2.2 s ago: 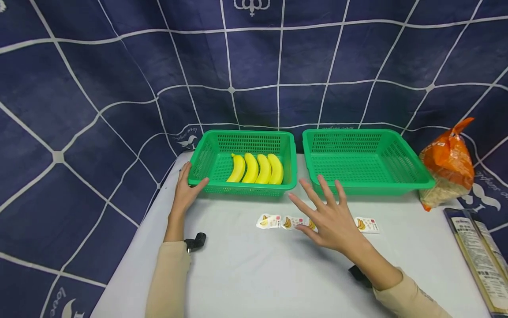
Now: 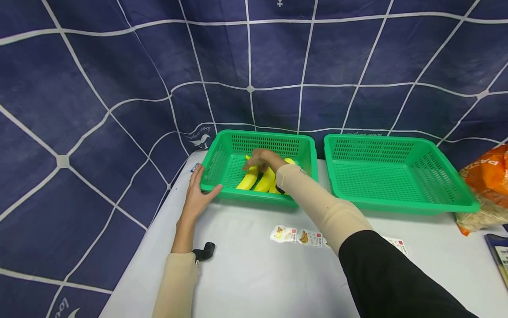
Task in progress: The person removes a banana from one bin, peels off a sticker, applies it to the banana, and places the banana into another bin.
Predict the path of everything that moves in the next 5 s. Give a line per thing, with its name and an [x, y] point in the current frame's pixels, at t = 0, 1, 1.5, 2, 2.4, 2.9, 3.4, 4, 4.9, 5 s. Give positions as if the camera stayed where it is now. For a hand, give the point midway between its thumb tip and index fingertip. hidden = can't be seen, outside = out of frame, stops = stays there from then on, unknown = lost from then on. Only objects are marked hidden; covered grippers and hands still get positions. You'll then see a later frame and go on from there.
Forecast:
yellow banana: [251, 177] [252, 176] [251, 166] [267, 157] [295, 170] [319, 228] [330, 269] [329, 295] stops
right hand: [245, 165] [248, 168] [249, 155] [266, 144] [290, 156] [310, 211] [324, 251] [324, 281] stops

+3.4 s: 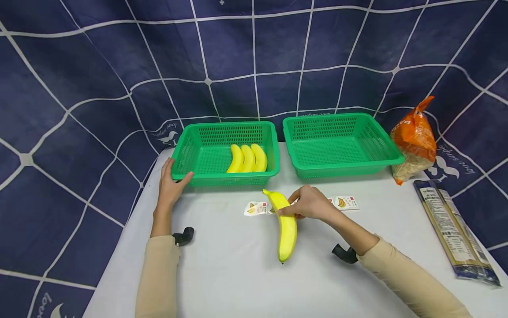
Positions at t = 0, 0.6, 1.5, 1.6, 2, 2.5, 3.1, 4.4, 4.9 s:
yellow banana: [287, 226] [291, 251] stops
left hand: [175, 165] [174, 166] [171, 167] [172, 168] [164, 172] [210, 203] [245, 210] [249, 205] [248, 205]
right hand: [282, 213] [285, 240] [283, 241] [284, 238] [284, 218] [278, 211] [265, 201] [249, 208] [248, 209]

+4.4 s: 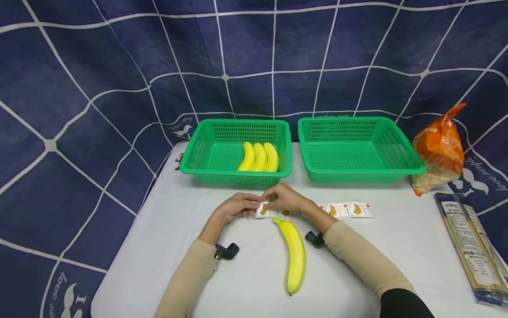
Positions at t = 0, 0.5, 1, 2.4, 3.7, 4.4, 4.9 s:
white sticker with banana picture: [267, 210] [265, 211] [265, 214] [264, 213] [272, 210] [279, 208] [285, 209]
left hand: [258, 204] [257, 204] [258, 208] [250, 199] unknown
right hand: [258, 208] [257, 209] [257, 212] [256, 211] [268, 207] [279, 203] [286, 203]

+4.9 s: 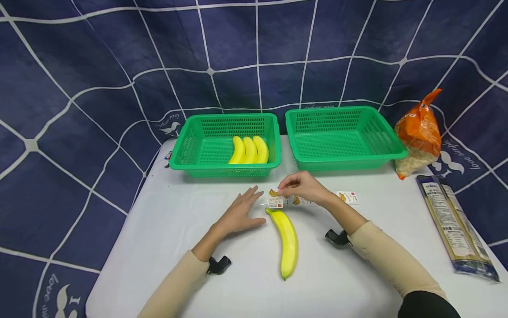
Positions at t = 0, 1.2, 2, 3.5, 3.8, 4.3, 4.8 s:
white sticker with banana picture: [275, 199] [288, 232] stops
right hand: [276, 193] [288, 226] [288, 227] [289, 228] [290, 233] [291, 237] [291, 243]

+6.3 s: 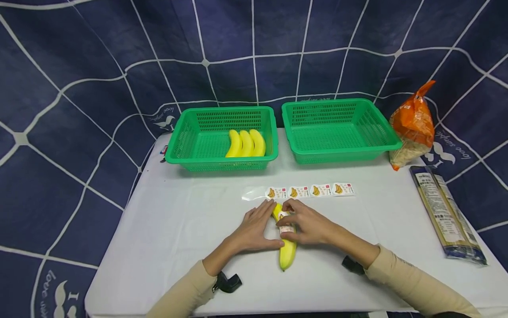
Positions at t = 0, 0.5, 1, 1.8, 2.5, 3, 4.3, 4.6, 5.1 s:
yellow banana: [288, 237] [288, 237] [288, 237] [288, 236] [288, 235] [288, 235] [299, 234] [319, 226] [348, 189]
white sticker with banana picture: [287, 224] [286, 225] [286, 224] [287, 225] [287, 226] [287, 226] [297, 226] [316, 217] [343, 181]
right hand: [277, 235] [279, 243] [280, 226] [284, 222] [284, 222] [285, 222] [295, 222] [314, 214] [340, 175]

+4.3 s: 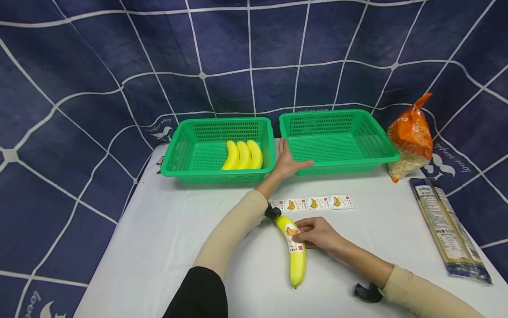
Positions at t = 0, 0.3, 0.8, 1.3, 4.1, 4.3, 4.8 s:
yellow banana: [296, 248] [317, 240] [346, 201] [349, 140] [353, 147] stops
white sticker with banana picture: [294, 239] [313, 230] [340, 193] [346, 134] [354, 145] stops
right hand: [292, 235] [311, 227] [337, 187] [345, 131] [352, 133] [349, 131] [348, 129]

